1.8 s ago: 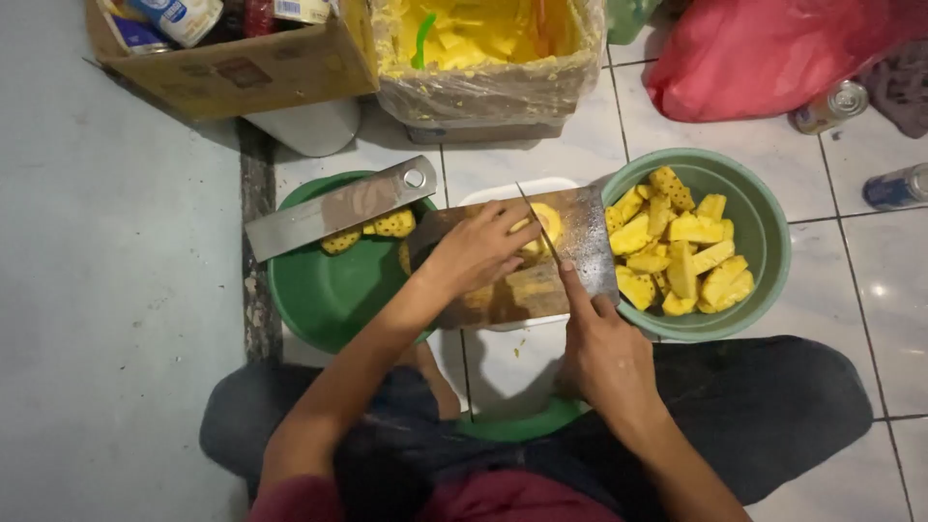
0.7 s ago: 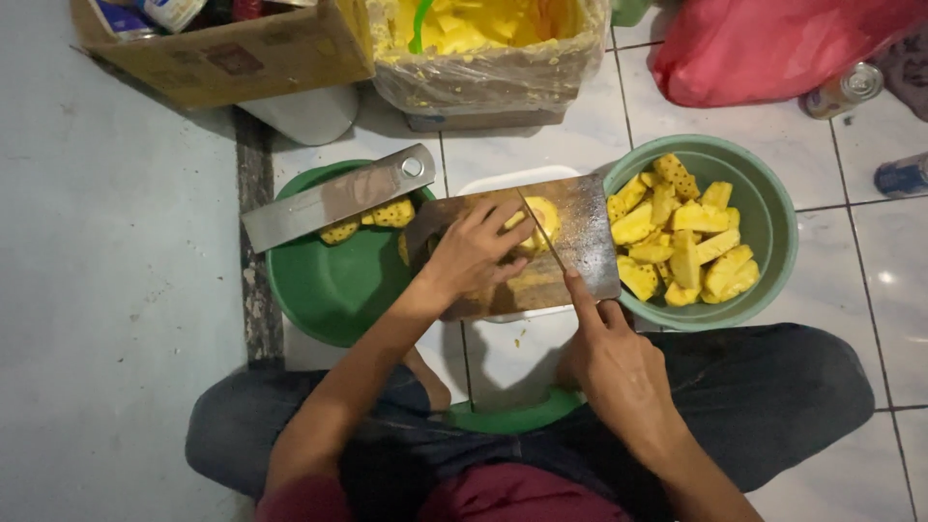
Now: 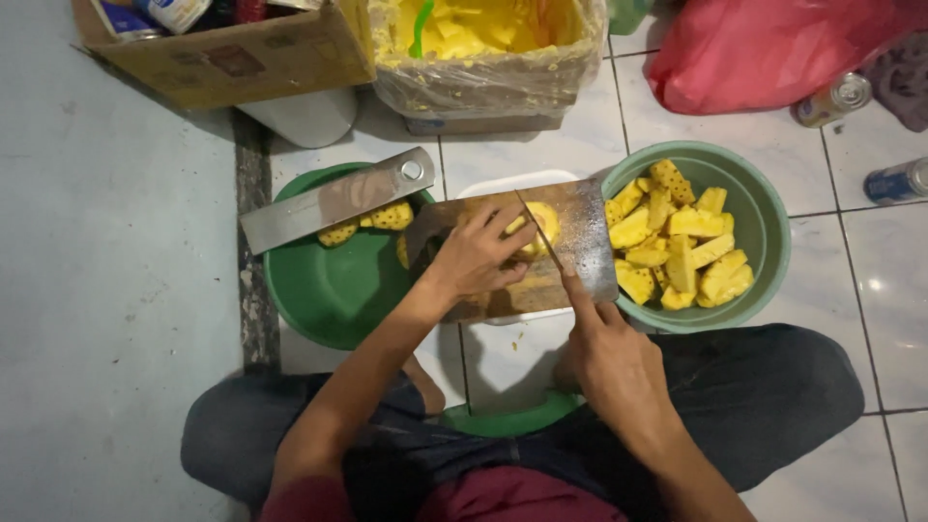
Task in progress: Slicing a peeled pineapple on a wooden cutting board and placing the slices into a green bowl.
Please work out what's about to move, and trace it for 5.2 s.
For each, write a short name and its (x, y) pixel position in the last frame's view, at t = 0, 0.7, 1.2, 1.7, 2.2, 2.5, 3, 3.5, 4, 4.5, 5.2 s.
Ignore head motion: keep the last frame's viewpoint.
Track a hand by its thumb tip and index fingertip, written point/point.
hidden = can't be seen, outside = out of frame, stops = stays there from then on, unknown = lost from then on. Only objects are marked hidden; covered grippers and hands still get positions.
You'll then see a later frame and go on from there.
right hand: (583, 331)/(567, 269) (587, 329)/(570, 271) (565, 310)/(554, 263) (570, 317)/(557, 271) (571, 322)/(558, 272) (559, 312)/(551, 273) (571, 315)/(559, 263) (565, 302)/(551, 256) (561, 308)/(555, 264) (574, 314)/(561, 270) (561, 317)/(560, 275)

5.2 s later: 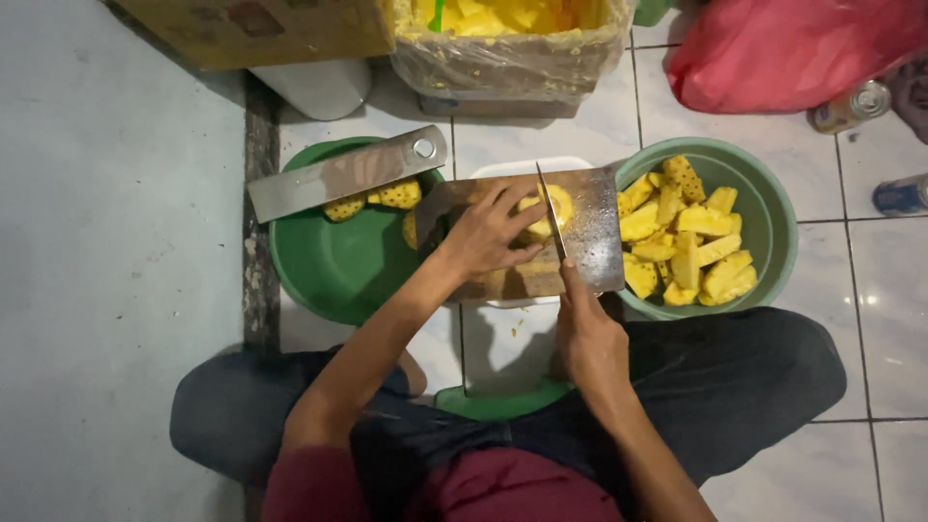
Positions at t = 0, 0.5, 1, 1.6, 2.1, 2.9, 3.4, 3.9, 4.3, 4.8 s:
left hand: (540, 244)/(547, 207) (537, 243)/(549, 205) (537, 243)/(549, 203) (540, 241)/(549, 198) (543, 239)/(554, 191) (543, 241)/(559, 190) (542, 242)/(559, 189) (539, 244)/(556, 190) (542, 242)/(555, 193) (538, 248)/(553, 203)
right hand: (565, 302)/(567, 259) (588, 315)/(579, 267) (591, 316)/(583, 268) (594, 314)/(585, 264) (596, 306)/(585, 256) (597, 301)/(586, 255) (585, 305)/(581, 263) (591, 305)/(582, 261) (592, 303)/(586, 258) (578, 290)/(571, 245)

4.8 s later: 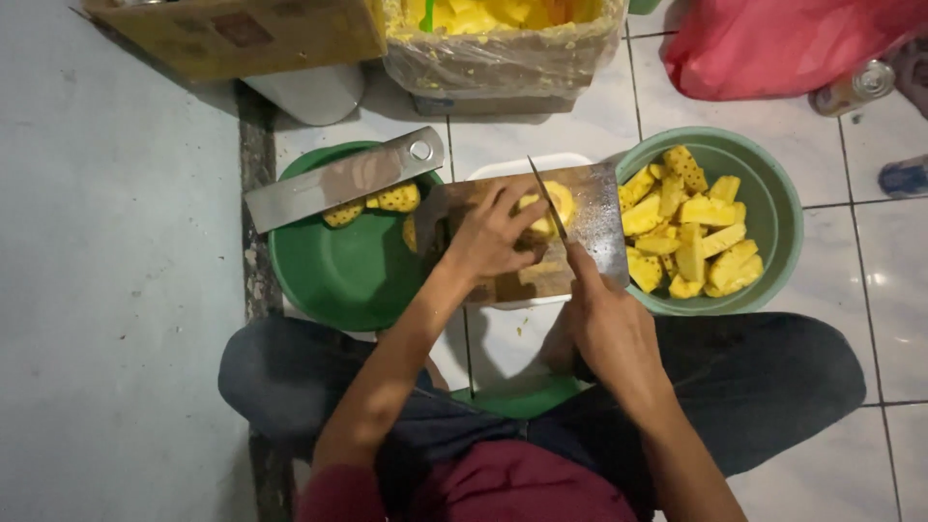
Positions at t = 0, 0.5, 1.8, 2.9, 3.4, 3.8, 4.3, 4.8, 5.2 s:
peeled pineapple: (547, 210) (543, 212) (543, 211) (545, 209) (544, 206) (543, 204) (560, 195) (557, 204) (549, 213)
left hand: (538, 248)/(552, 203) (542, 247)/(549, 205) (546, 243)/(545, 208) (537, 240)/(543, 207) (541, 242)/(540, 209) (544, 238)/(538, 207) (561, 229)/(556, 197) (568, 238)/(550, 204) (560, 249)/(540, 213)
right hand: (579, 291)/(571, 246) (566, 297)/(564, 254) (567, 289)/(562, 244) (574, 304)/(568, 258) (575, 300)/(567, 259) (574, 295)/(572, 255) (588, 290)/(588, 252) (598, 293)/(588, 251) (586, 311)/(582, 265)

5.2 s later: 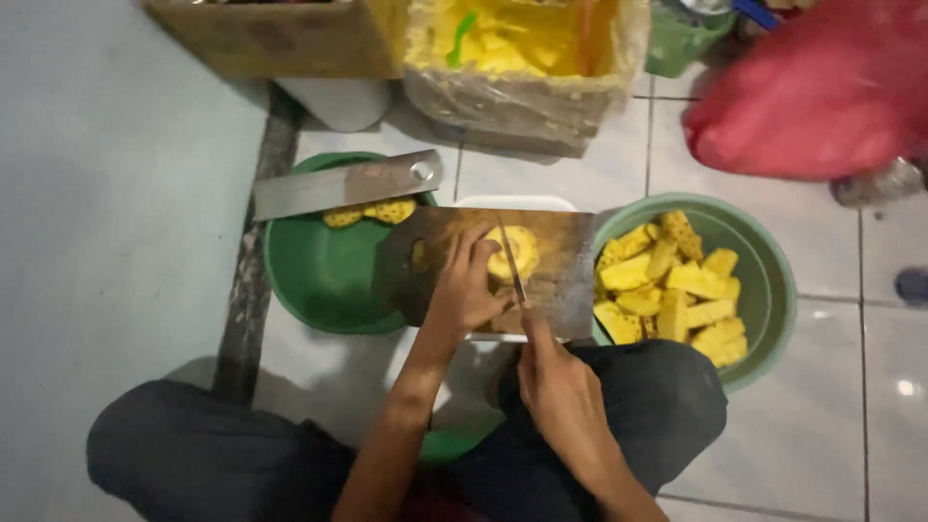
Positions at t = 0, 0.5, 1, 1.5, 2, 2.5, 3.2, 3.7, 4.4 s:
kitchen knife: (519, 290) (518, 287) (511, 273) (521, 270) (520, 269) (525, 277) (523, 290) stops
peeled pineapple: (510, 254) (511, 244) (505, 239) (514, 234) (514, 233) (515, 240) (517, 244) (524, 242) (525, 248)
left hand: (517, 291)/(499, 252) (515, 279)/(494, 239) (508, 286)/(483, 218) (516, 268)/(500, 213) (514, 265)/(502, 217) (514, 273)/(504, 225) (515, 279)/(507, 230) (513, 273)/(516, 240) (519, 284)/(521, 249)
right hand: (528, 361)/(529, 314) (530, 353)/(529, 310) (522, 341)/(524, 291) (530, 341)/(533, 291) (532, 335)/(533, 290) (536, 349)/(537, 297) (532, 362)/(532, 312) (528, 355)/(534, 310) (530, 351)/(526, 304)

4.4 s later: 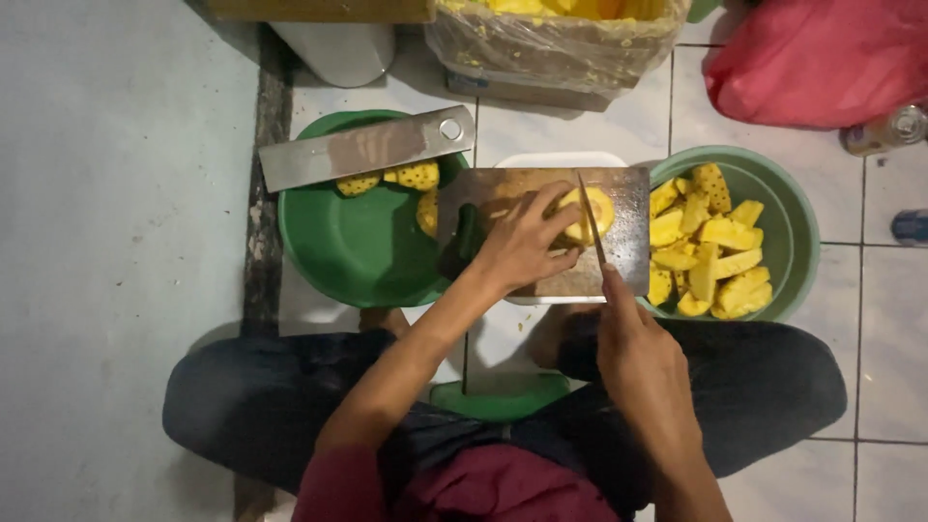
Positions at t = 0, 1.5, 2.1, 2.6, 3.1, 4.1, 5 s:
kitchen knife: (599, 249) (597, 285) (597, 248) (588, 249) (593, 299) (608, 298) (602, 253)
right hand: (610, 317)/(606, 271) (594, 357)/(613, 302) (609, 325)/(611, 256) (583, 321)/(597, 266) (583, 386)/(608, 328) (619, 376)/(622, 320) (610, 334)/(616, 273)

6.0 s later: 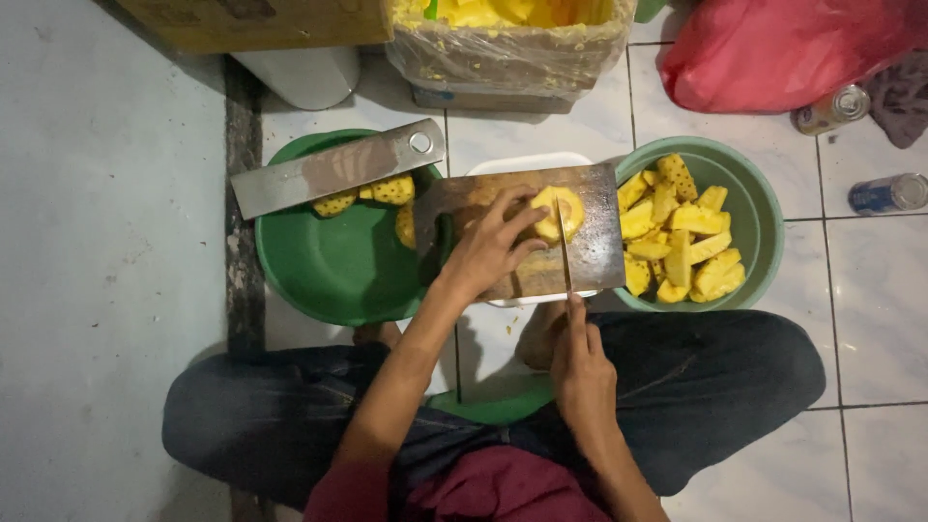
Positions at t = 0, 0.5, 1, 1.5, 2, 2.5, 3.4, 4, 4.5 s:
kitchen knife: (567, 276) (579, 298) (576, 291) (563, 229) (571, 267) (570, 271) (566, 252) (566, 230) (566, 236)
right hand: (562, 340)/(577, 297) (581, 369)/(590, 326) (576, 361)/(586, 317) (574, 300)/(571, 243) (567, 341)/(580, 289) (572, 343)/(581, 290) (569, 319)/(570, 267) (567, 293)/(571, 245) (568, 300)/(572, 246)

